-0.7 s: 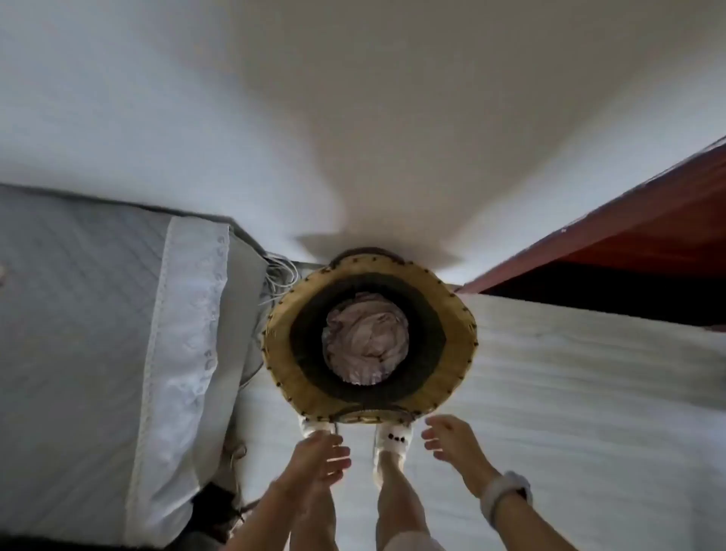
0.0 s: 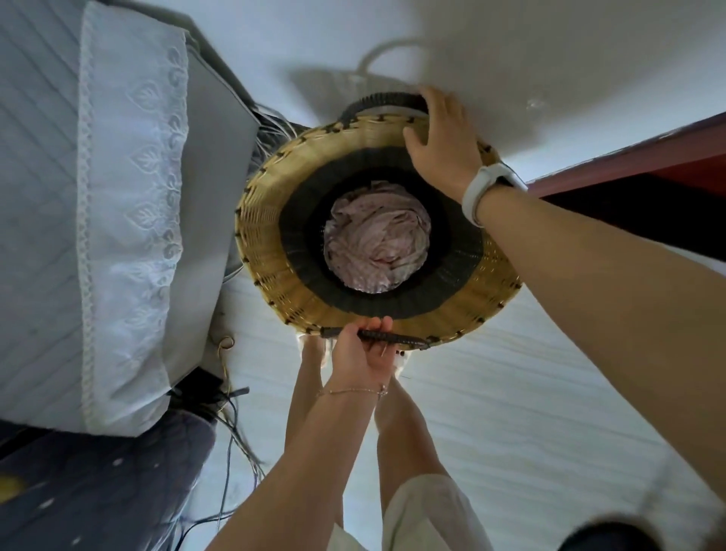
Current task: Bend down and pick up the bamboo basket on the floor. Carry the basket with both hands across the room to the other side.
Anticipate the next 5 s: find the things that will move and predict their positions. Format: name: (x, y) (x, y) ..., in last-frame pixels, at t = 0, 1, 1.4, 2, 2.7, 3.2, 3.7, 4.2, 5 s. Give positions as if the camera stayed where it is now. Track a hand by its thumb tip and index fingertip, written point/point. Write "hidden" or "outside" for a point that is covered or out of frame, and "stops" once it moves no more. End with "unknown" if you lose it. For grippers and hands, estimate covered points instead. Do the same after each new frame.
woven bamboo basket with pink cloth: (378, 232) (644, 452) hidden hidden outside outside outside outside outside
left hand: (372, 326)/(374, 326) (383, 198)/(375, 253) unknown
right hand: (408, 128)/(419, 88) outside unknown

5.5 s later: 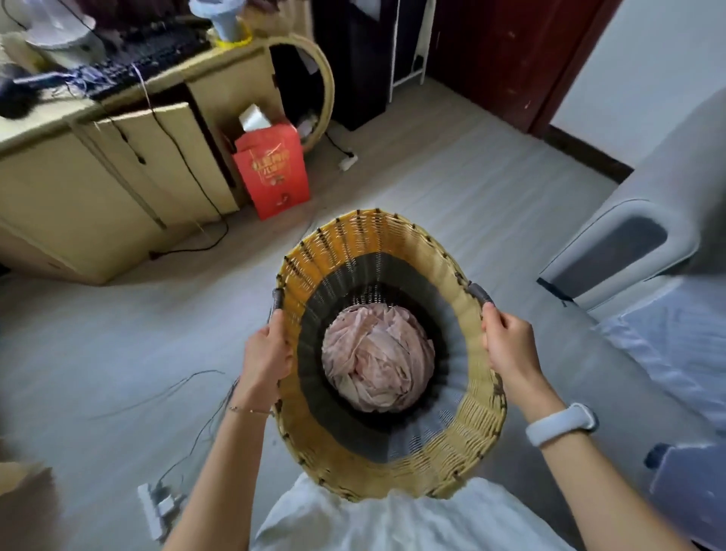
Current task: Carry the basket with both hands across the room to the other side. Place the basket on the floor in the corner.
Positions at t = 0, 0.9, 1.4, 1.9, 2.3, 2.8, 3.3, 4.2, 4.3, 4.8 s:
woven bamboo basket with pink cloth: (387, 356) (500, 98) (537, 36) (585, 20) (633, 13) (629, 53) (617, 80) (627, 81) (617, 95) (621, 92)
left hand: (280, 312)/(281, 343) (453, 61)/(454, 70) (501, 10)/(501, 16) (559, 1)/(558, 5) outside (597, 44)/(602, 44) (588, 71)/(584, 77) (597, 89)/(592, 94) (594, 91)/(588, 94) (589, 94)/(587, 100)
right hand: (485, 307)/(489, 334) (564, 95)/(562, 101) (599, 30)/(587, 42) (639, 23)/(626, 29) (683, 16)/(670, 26) (673, 55)/(665, 60) (657, 86)/(649, 95) (652, 68)/(649, 71) (627, 81)/(620, 88) (613, 93)/(604, 99)

